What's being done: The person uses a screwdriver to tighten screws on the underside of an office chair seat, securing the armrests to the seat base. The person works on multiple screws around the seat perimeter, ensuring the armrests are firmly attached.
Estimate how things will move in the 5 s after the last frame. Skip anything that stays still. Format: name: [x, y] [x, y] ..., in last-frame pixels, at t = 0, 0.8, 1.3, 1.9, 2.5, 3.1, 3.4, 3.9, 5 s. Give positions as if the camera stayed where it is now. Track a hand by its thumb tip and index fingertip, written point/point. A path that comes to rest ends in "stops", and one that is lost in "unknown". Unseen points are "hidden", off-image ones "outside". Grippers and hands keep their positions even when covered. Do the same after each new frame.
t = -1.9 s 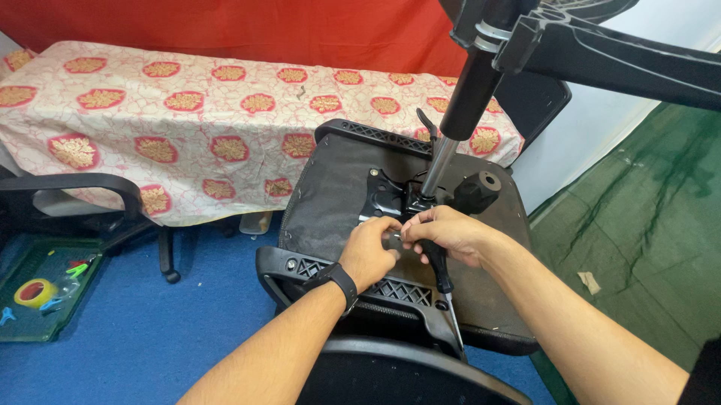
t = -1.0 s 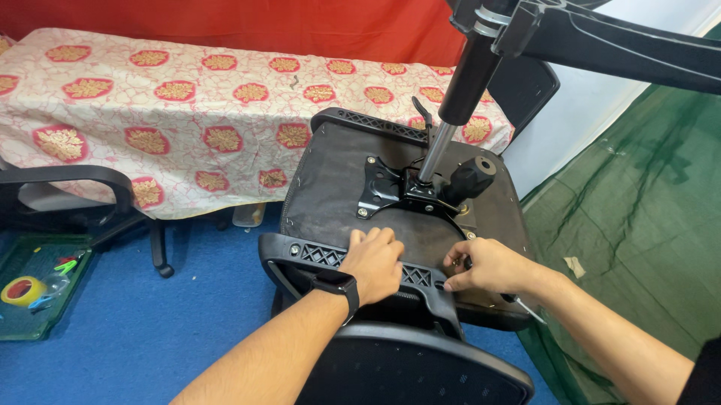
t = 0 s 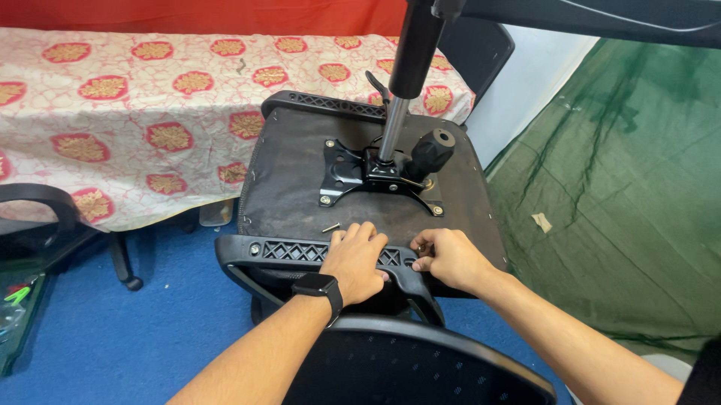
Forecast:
black-handled screwdriver: hidden [472, 289] [483, 276] [496, 261] [501, 270] stops
left hand: [386, 277]/[382, 251] [375, 267]/[391, 240] [380, 278]/[390, 241] stops
right hand: [414, 268]/[416, 249] [416, 256]/[409, 250] [407, 264]/[407, 257] [402, 265]/[410, 259] [399, 263]/[408, 258] [399, 265]/[415, 266] [405, 266]/[412, 261] [401, 263]/[409, 258] [404, 264]/[411, 255]

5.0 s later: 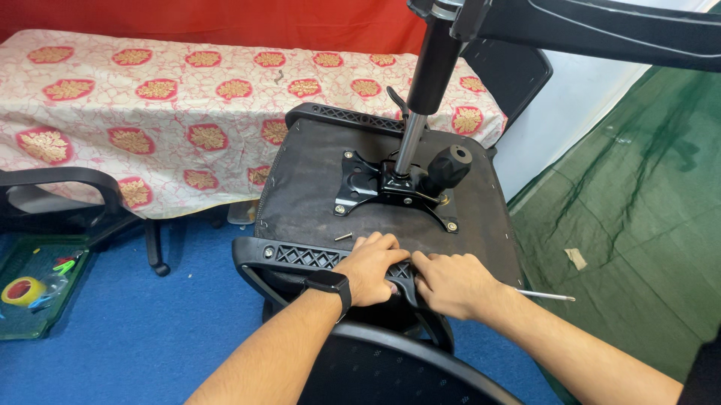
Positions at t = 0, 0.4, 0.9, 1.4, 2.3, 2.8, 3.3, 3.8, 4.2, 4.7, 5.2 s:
black-handled screwdriver: [520, 291] [498, 264] [466, 225] [461, 236] [450, 242] stops
right hand: [419, 278]/[427, 270] [415, 270]/[434, 273] [457, 218]/[456, 199] [470, 225]/[474, 209] [437, 232]/[463, 206] [461, 233]/[463, 206] [459, 233]/[462, 207] [462, 234]/[465, 208] [444, 238]/[462, 211] [452, 229]/[464, 215] [456, 224]/[453, 197]

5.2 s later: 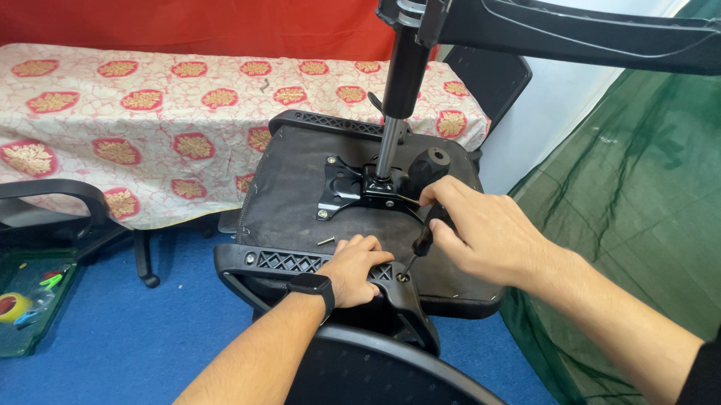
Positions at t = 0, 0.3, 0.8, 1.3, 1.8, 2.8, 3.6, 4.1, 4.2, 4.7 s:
black-handled screwdriver: [425, 242] [424, 244] [426, 240] [427, 238] [429, 238] [439, 240] stops
left hand: [379, 293]/[392, 259] [379, 293]/[392, 258] [380, 292]/[393, 258] [381, 293]/[392, 259] [383, 312]/[397, 261] [388, 308]/[402, 253] stops
right hand: [428, 224]/[426, 198] [427, 225]/[438, 216] [433, 216]/[432, 200] [438, 217]/[437, 196] [425, 216]/[436, 203] [442, 224]/[449, 198] [437, 220]/[440, 199] [440, 229]/[460, 215] [448, 219]/[458, 214] [444, 216]/[459, 217]

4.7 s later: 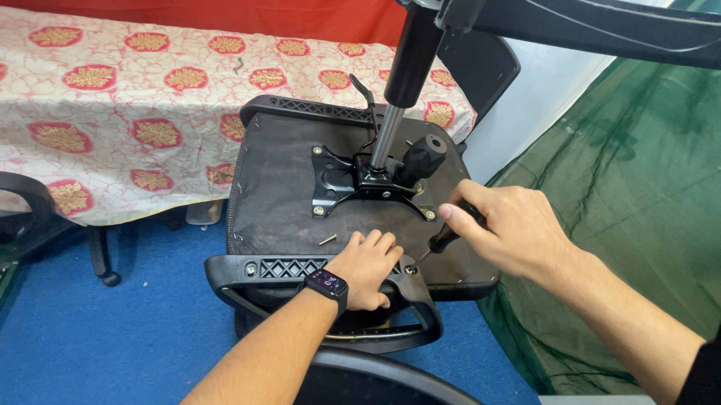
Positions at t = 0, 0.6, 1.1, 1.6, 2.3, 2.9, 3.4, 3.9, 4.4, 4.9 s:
right hand: [450, 214]/[463, 215] [461, 216]/[458, 192] [455, 214]/[458, 196] [451, 221]/[464, 211] [470, 220]/[478, 222] [461, 222]/[465, 201] [459, 209]/[462, 198] [456, 219]/[464, 200] [451, 231]/[467, 227] [461, 220]/[465, 207]

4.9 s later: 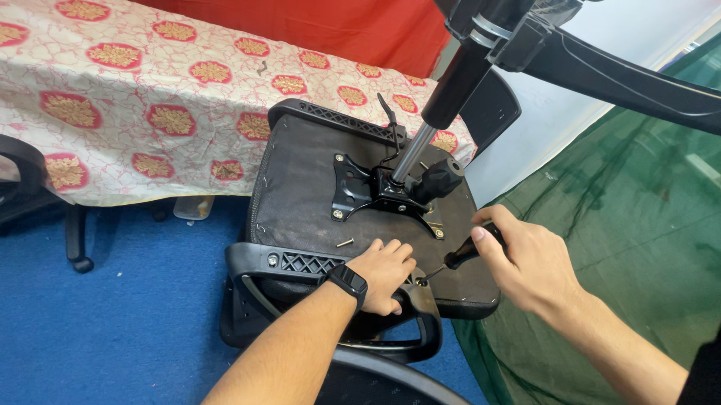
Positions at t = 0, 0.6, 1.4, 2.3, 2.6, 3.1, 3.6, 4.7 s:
right hand: [479, 235]/[481, 223] [481, 243]/[483, 220] [486, 229]/[487, 224] [495, 232]/[494, 224] [467, 243]/[476, 226] [480, 237]/[476, 219] [482, 244]/[478, 218] [467, 242]/[483, 239]

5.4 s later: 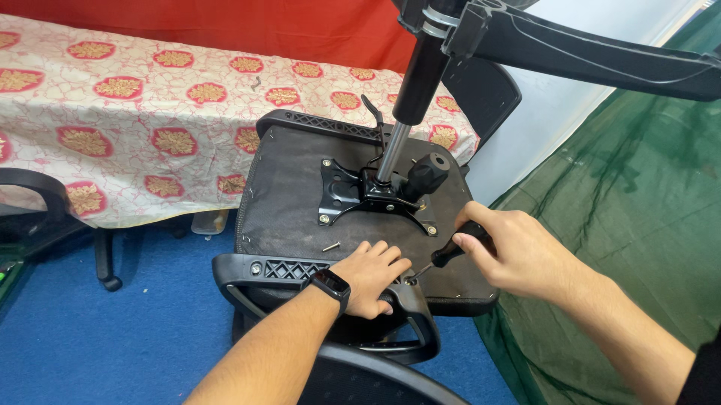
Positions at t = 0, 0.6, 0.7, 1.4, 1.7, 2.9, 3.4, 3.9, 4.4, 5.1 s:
black-handled screwdriver: [445, 254] [439, 255] [440, 255] [441, 252] [442, 254] [442, 253] [442, 251] [443, 254] [460, 223] [423, 266]
left hand: [387, 313]/[407, 264] [387, 313]/[408, 263] [387, 313]/[408, 264] [387, 312]/[406, 265] [387, 312]/[406, 264] [388, 313]/[406, 264] [387, 311]/[406, 261] [395, 295]/[397, 260] [334, 236]/[329, 224] [344, 243]/[340, 245]
right hand: [455, 241]/[461, 227] [447, 249]/[448, 225] [449, 244]/[455, 226] [443, 234]/[449, 217] [443, 237]/[455, 230] [440, 231]/[486, 241] [449, 241]/[459, 223] [444, 236]/[469, 226] [486, 210]/[497, 209] [399, 289]/[403, 285]

